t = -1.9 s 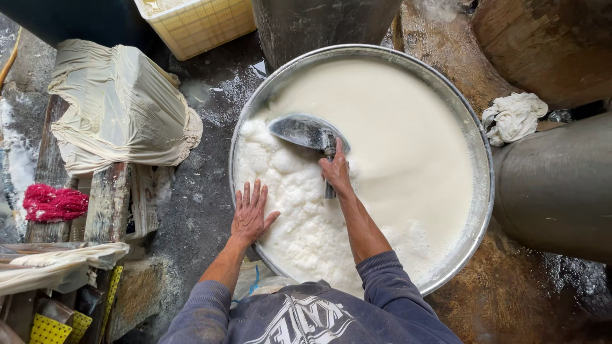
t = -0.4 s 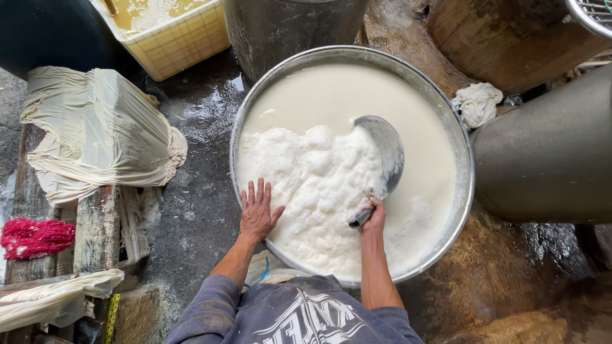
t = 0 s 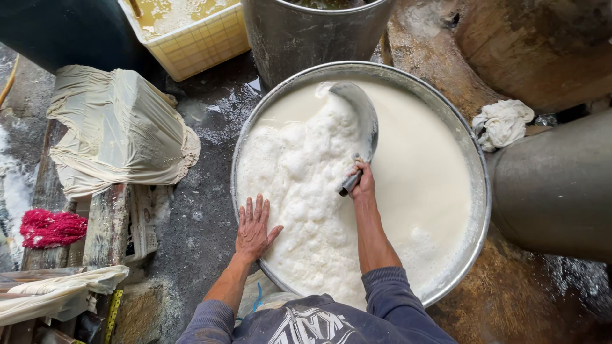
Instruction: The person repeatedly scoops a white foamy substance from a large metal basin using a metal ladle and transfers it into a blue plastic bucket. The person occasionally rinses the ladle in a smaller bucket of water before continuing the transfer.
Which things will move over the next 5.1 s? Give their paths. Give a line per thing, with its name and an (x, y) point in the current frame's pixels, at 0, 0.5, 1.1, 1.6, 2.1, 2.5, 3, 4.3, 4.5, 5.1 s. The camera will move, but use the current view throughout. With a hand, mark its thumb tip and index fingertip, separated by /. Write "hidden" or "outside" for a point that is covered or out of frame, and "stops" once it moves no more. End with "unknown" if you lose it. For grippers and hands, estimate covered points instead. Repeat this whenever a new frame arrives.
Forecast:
wide metal ladle: (360, 124) (315, 147) (372, 211) (408, 237) (385, 165) (339, 118) (327, 163) (386, 188) (376, 151) (328, 156)
right hand: (357, 160)/(358, 158) (331, 172)/(347, 149) (382, 246)/(402, 226) (394, 278)/(398, 271) (375, 205)/(374, 198) (347, 158)/(350, 147) (346, 189)/(357, 162) (379, 223)/(379, 216) (372, 190)/(372, 186) (348, 177)/(355, 150)

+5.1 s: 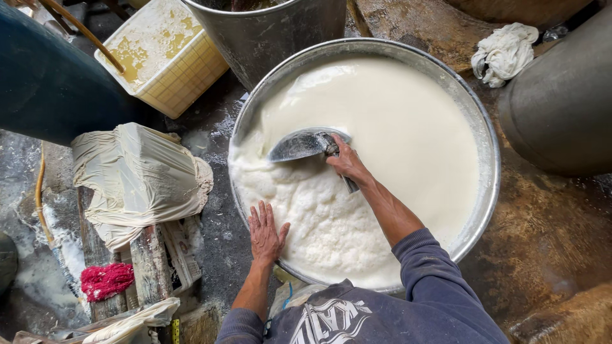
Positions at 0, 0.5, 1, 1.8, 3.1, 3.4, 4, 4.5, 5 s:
wide metal ladle: (308, 145) (371, 166) (402, 204) (308, 177) (378, 309) (354, 140) (269, 116) (307, 157) (382, 196)
left hand: (288, 223)/(267, 203) (290, 219)/(271, 198) (286, 235)/(276, 207) (236, 238)/(228, 213) (217, 232)/(207, 217) (211, 235)/(195, 227) (184, 268)/(169, 266) (213, 228)/(195, 218) (231, 224)/(223, 211)
right hand: (331, 160)/(333, 132) (389, 186)/(401, 157) (407, 239)/(429, 222) (314, 210)/(334, 193) outside/(423, 324) (374, 194)/(389, 165) (293, 136)/(295, 123) (326, 177)/(335, 150) (391, 223)/(416, 202)

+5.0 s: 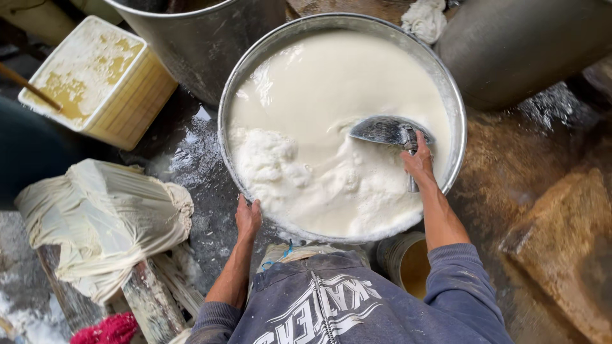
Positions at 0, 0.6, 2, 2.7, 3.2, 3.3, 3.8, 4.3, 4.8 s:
wide metal ladle: (390, 134) (372, 165) (326, 218) outside outside outside outside outside outside
left hand: (258, 201)/(244, 193) (264, 202)/(244, 192) (262, 193)/(242, 183) (296, 209)/(302, 220) outside outside outside outside (323, 248)/(325, 225)
right hand: (405, 153)/(420, 130) (373, 200)/(399, 188) (351, 244)/(363, 212) outside outside outside outside outside outside

